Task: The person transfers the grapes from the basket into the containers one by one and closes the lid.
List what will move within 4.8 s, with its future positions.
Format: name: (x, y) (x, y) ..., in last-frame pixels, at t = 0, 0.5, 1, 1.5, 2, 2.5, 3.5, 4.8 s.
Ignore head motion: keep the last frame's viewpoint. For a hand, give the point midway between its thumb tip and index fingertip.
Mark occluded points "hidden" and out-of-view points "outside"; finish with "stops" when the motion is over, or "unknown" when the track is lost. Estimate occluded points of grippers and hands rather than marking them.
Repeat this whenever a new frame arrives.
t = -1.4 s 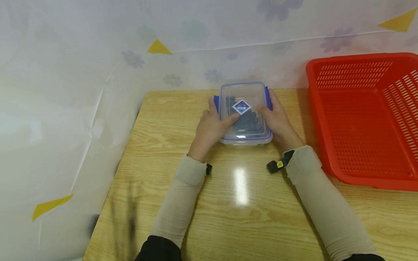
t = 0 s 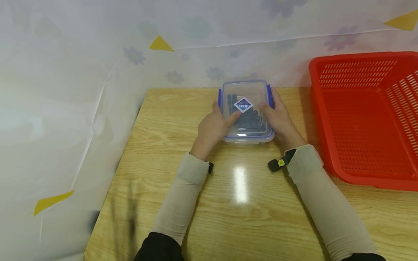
left hand: (229, 106) (227, 101) (226, 98) (228, 102) (234, 99) stops

